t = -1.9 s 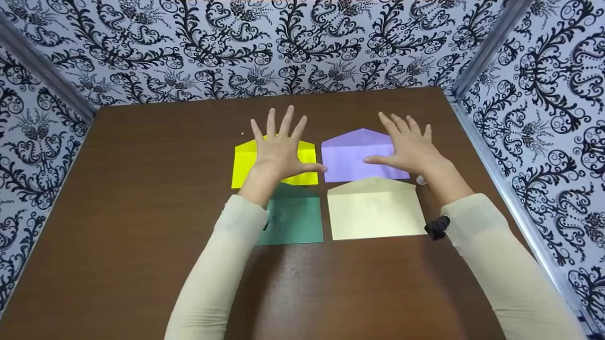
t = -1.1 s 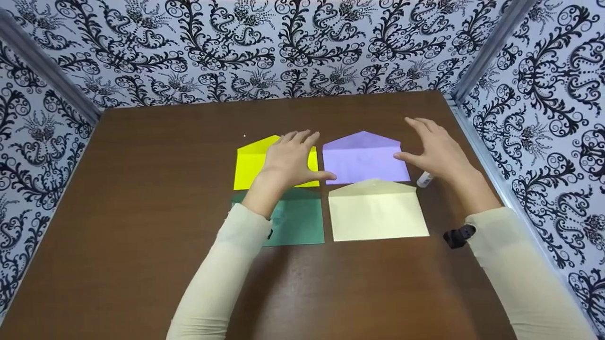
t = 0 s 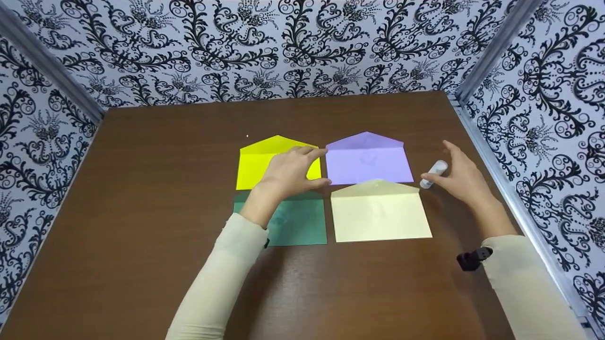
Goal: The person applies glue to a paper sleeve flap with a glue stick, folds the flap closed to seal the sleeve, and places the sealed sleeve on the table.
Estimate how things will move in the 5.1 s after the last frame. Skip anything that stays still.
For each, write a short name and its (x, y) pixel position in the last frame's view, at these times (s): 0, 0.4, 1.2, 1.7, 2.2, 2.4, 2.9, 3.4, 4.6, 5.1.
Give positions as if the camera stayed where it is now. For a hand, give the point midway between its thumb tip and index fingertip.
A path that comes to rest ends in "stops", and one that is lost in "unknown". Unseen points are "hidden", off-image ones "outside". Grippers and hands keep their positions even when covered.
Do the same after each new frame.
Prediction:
white glue stick: (433, 175) (433, 175) (433, 175) (434, 175) (431, 168) (427, 163) (407, 160) (386, 167) (346, 193) (340, 196)
translucent glue stick cap: (441, 165) (441, 165) (441, 166) (441, 166) (439, 157) (434, 151) (411, 145) (388, 151) (340, 181) (329, 185)
left hand: (329, 169) (329, 172) (326, 177) (327, 174) (333, 159) (334, 156) (331, 157) (329, 166) (339, 182) (338, 189)
right hand: (436, 161) (435, 167) (433, 176) (435, 179) (432, 171) (426, 166) (404, 163) (384, 171) (345, 200) (339, 205)

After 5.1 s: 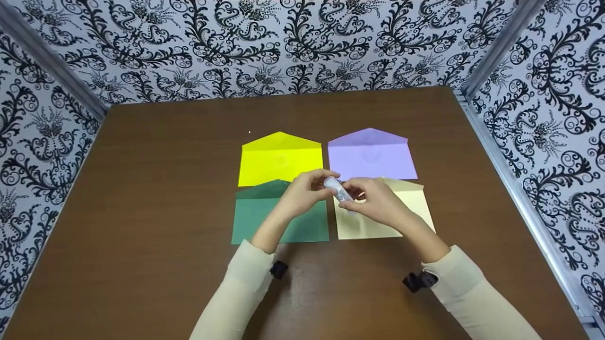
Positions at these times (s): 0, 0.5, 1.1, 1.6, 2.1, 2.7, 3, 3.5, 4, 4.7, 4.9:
white glue stick: (341, 194) (344, 193) (342, 193) (340, 192) (400, 174) (388, 181) (386, 181) (382, 183) (378, 182) (368, 179) (365, 179)
translucent glue stick cap: (331, 182) (327, 186) (324, 188) (320, 188) (233, 167) (217, 180) (217, 187) (217, 192) stops
left hand: (341, 186) (335, 190) (331, 193) (326, 192) (241, 170) (221, 181) (219, 188) (219, 197) (224, 185) (259, 169) (274, 169)
right hand: (341, 202) (342, 200) (341, 200) (339, 198) (397, 180) (388, 185) (385, 187) (381, 189) (378, 188) (366, 185) (363, 185)

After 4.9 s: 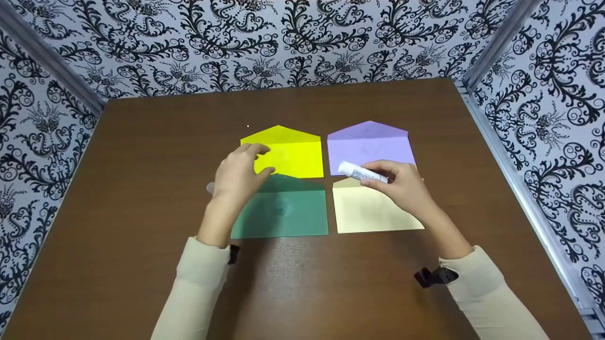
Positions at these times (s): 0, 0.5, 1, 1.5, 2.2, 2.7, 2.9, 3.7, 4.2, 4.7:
white glue stick: (363, 173) (355, 175) (346, 176) (338, 177) (328, 175) (323, 174) (322, 174) (322, 178) (325, 180) (320, 178)
left hand: (272, 163) (307, 175) (327, 184) (332, 180) (321, 175) (316, 173) stops
right hand: (362, 179) (354, 180) (345, 181) (336, 183) stops

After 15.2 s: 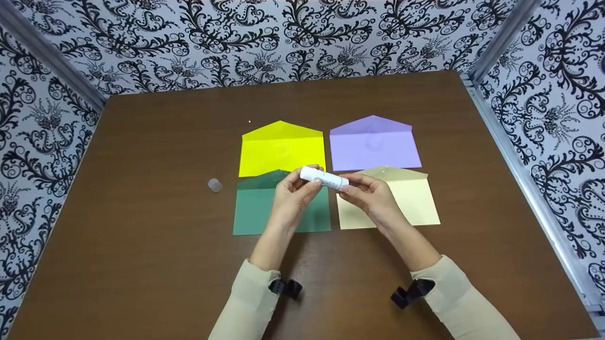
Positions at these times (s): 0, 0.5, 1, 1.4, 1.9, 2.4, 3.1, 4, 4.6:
white glue stick: (324, 178) (324, 180) (327, 178) (327, 179) (326, 179) (326, 179) (326, 179) (328, 168) (325, 153)
left hand: (321, 176) (322, 178) (323, 176) (323, 176) (323, 177) (323, 177) (324, 178) (310, 171) (286, 158)
right hand: (343, 185) (345, 188) (344, 184) (344, 186) (346, 186) (342, 185) (344, 185) (347, 172) (346, 156)

